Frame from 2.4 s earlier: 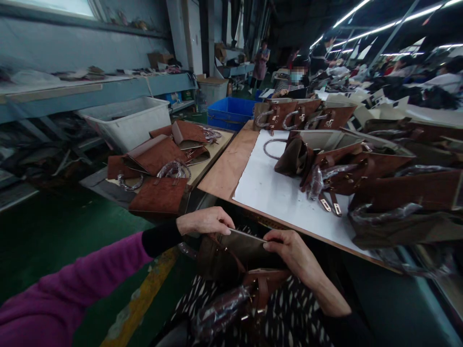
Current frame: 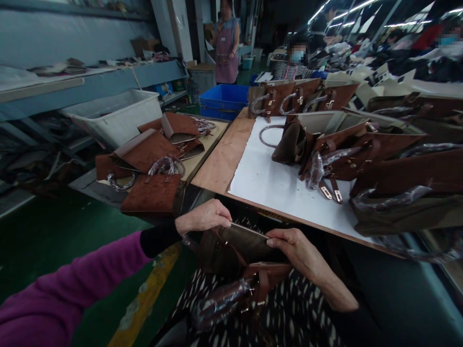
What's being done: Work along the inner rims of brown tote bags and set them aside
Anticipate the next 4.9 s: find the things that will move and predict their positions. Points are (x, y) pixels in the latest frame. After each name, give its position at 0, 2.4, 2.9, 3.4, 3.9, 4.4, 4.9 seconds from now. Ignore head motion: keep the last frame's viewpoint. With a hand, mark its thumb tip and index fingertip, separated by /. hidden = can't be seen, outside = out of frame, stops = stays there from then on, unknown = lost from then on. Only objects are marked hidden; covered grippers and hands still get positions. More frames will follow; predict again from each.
brown tote bag with olive sides: (239, 262) (273, 232) (264, 256) (258, 261) (261, 267) (252, 273) (253, 273)
left hand: (229, 225)/(229, 230) (202, 198)/(208, 197) (232, 239)/(232, 215) (215, 237)/(219, 235) (223, 233)/(236, 236) (216, 237)/(235, 247) (218, 237)/(237, 245)
right hand: (271, 242)/(265, 248) (310, 237)/(298, 226) (298, 269)/(289, 258) (287, 284)/(281, 273) (309, 286)/(326, 249) (297, 264)/(293, 270) (301, 257)/(284, 252)

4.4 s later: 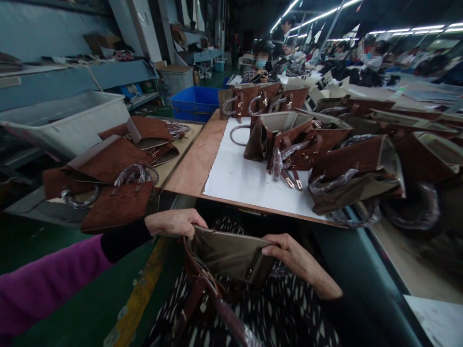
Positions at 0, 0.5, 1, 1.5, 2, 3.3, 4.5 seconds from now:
right hand: (265, 248)/(263, 255) (267, 241)/(255, 240) (262, 235)/(254, 234) (255, 234)/(249, 233) (249, 234)/(247, 242) (224, 223)/(227, 228) (241, 225)/(242, 233)

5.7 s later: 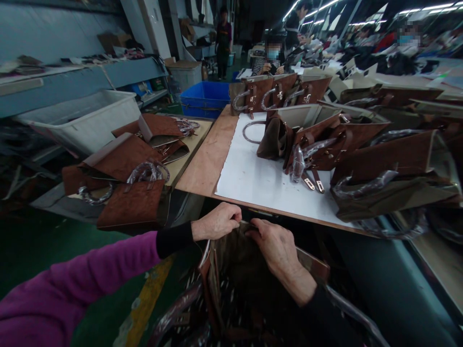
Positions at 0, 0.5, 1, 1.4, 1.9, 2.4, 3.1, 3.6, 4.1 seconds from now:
brown tote bag with olive sides: (250, 287) (254, 286) (253, 286) (254, 284) (250, 281) (249, 278) (250, 282) (235, 236) (234, 235)
left hand: (235, 224)/(238, 227) (236, 222)/(238, 226) (235, 222)/(237, 226) (236, 221)/(239, 227) (237, 226)/(242, 220) (231, 224)/(230, 228) (233, 225)/(235, 230) (232, 239)/(234, 220) unknown
right hand: (253, 231)/(253, 232) (248, 235)/(250, 228) (252, 227)/(250, 228) (253, 226)/(249, 229) (247, 224)/(245, 227) (247, 224)/(245, 227) (240, 222)/(239, 230) (244, 231)/(232, 223) (248, 207)/(240, 212)

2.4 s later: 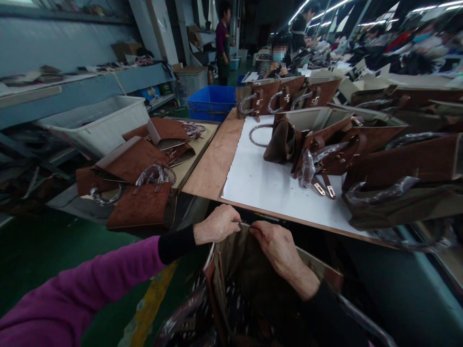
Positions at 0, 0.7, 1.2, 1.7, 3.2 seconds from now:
brown tote bag with olive sides: (257, 287) (259, 292) (243, 243) (242, 241) (244, 291)
left hand: (238, 229)/(237, 234) (241, 231)/(242, 235) (239, 245)/(242, 225) unknown
right hand: (254, 229)/(252, 233) (248, 228)/(246, 235) (251, 238)/(239, 229) (256, 213)/(247, 218) (272, 262)/(271, 269)

